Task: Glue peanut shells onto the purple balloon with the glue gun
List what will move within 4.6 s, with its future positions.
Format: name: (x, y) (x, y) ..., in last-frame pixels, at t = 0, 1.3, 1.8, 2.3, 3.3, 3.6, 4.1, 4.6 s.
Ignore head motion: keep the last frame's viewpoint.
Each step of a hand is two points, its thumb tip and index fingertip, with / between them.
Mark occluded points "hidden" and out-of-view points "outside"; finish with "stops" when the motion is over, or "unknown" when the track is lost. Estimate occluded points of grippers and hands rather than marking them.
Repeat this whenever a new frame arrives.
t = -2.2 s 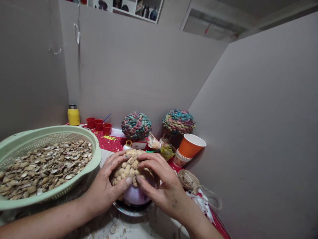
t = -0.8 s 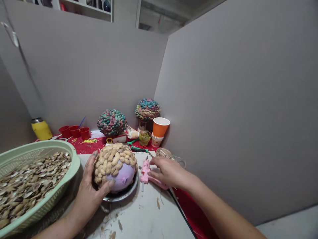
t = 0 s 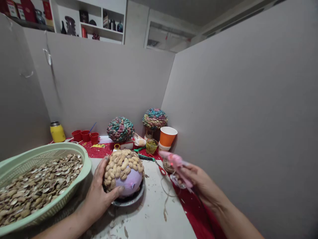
purple balloon covered with peanut shells: (124, 173) (126, 166) stops
pink glue gun: (178, 166) hidden hidden (159, 159) (149, 162) (150, 164) (147, 180) (171, 160)
peanut shell piece: hidden hidden hidden (87, 152) (135, 174) (134, 177) (134, 190) (133, 183)
left hand: (119, 182)/(107, 158) (78, 153)/(78, 150) (83, 153)/(84, 151) (88, 151)/(87, 154) (125, 183)/(136, 174) (135, 176)/(131, 176) (137, 188)/(131, 188) (137, 182)/(133, 179)

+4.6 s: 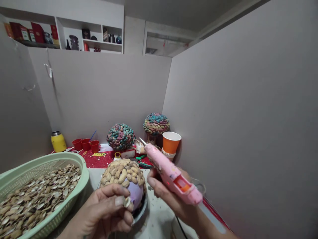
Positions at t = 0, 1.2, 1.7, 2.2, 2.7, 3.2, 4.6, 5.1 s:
pink glue gun: (171, 173) (150, 192) (150, 197) (160, 176) (155, 181) (147, 188) (143, 190) (145, 191)
peanut shell piece: (127, 202) (134, 207) (133, 211) (132, 205) (131, 200) stops
left hand: (131, 201)/(128, 197) (134, 209)/(128, 207) (133, 213)/(128, 209) outside (131, 202)/(128, 197) (132, 200)/(129, 197) (131, 202)/(131, 194) (130, 204)/(129, 198)
right hand: (148, 179)/(150, 184) (138, 205)/(144, 207) (136, 206)/(144, 209) (145, 181)/(156, 197) (140, 187)/(147, 196) (134, 197)/(139, 201) (130, 197)/(134, 199) (131, 198)/(137, 201)

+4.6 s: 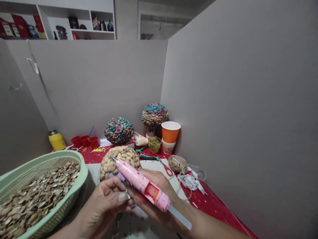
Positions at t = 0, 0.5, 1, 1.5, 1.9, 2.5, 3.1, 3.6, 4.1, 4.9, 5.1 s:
pink glue gun: (141, 183) (143, 184) (142, 184) (142, 184) (157, 184) (155, 200) (151, 198) (151, 197) stops
peanut shell piece: (127, 195) (128, 196) (128, 194) (128, 194) (116, 179) (113, 176) (114, 175) (113, 174) stops
left hand: (127, 196)/(128, 188) (127, 198)/(126, 192) (128, 197)/(126, 189) (128, 195)/(128, 188) (117, 181)/(114, 172) (113, 179)/(106, 168) (111, 178)/(106, 168) (112, 178)/(106, 168) (111, 179)/(106, 168) (108, 177)/(103, 166) (108, 177)/(102, 166)
right hand: (127, 191)/(132, 192) (128, 193)/(134, 194) (130, 192)/(136, 194) (129, 192)/(135, 194) (139, 193)/(148, 195) (136, 211)/(153, 206) (135, 203)/(151, 202) (133, 203)/(150, 200) (135, 198)/(152, 198) (140, 191)/(153, 198) (139, 192)/(153, 197)

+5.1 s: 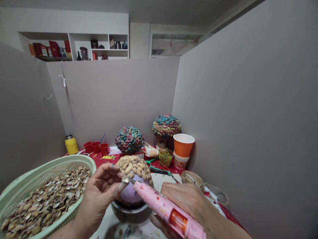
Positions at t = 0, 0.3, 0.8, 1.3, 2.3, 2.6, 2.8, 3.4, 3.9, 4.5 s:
pink glue gun: (167, 210) (167, 210) (167, 211) (166, 211) (166, 212) (167, 211) (166, 212) (166, 211) (166, 210) (172, 193)
right hand: (153, 204)/(168, 213) (152, 204)/(167, 213) (153, 208)/(166, 213) (150, 209)/(168, 215) (151, 210)/(167, 215) (151, 210)/(165, 214) (151, 206)/(167, 215) (150, 213)/(167, 218) (153, 207)/(166, 212) (182, 198)/(182, 199)

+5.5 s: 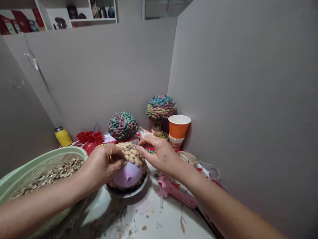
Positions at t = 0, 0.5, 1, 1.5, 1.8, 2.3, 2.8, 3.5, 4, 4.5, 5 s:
pink glue gun: (171, 190) (171, 190) (171, 190) (171, 190) (171, 190) (171, 190) (171, 190) (171, 190) (163, 191) (161, 189) (218, 166)
peanut shell piece: (124, 161) (120, 160) (116, 165) (115, 163) (117, 163) (117, 163) (116, 163) hidden hidden hidden hidden
left hand: (122, 162)/(127, 165) (120, 160)/(124, 163) (119, 161)/(122, 165) (116, 158)/(118, 141) (117, 160)/(120, 142) (116, 161)/(119, 143) (116, 158)/(120, 144) (100, 171)/(101, 151) (113, 205)/(123, 197) (112, 201)/(123, 197) (104, 200)/(117, 195)
right hand: (138, 147)/(139, 150) (132, 152)/(130, 153) (131, 154)/(129, 155) (130, 155)/(128, 155) (130, 155)/(128, 155) (130, 156)/(128, 155) (130, 156)/(128, 155) (144, 151)/(142, 153) (172, 195)/(168, 188) (172, 194)/(167, 183) (198, 171)/(191, 163)

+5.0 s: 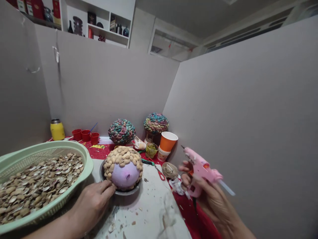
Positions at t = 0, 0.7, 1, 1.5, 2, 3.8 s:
purple balloon covered with peanut shells: (123, 168) (123, 168) (122, 170) (124, 154) (141, 141) (146, 135)
pink glue gun: (201, 170) (168, 158) (154, 156) (182, 149) (206, 145) (229, 149)
left hand: (105, 193)/(116, 190) (113, 189)/(101, 163) (120, 190)/(103, 163) (115, 164)/(101, 146) (122, 144)/(116, 130) (146, 155)/(127, 131)
right hand: (187, 174)/(180, 169) (151, 156)/(149, 156) (139, 155)/(137, 156) (151, 143)/(147, 138) (172, 134)/(166, 131) (170, 144)/(171, 133)

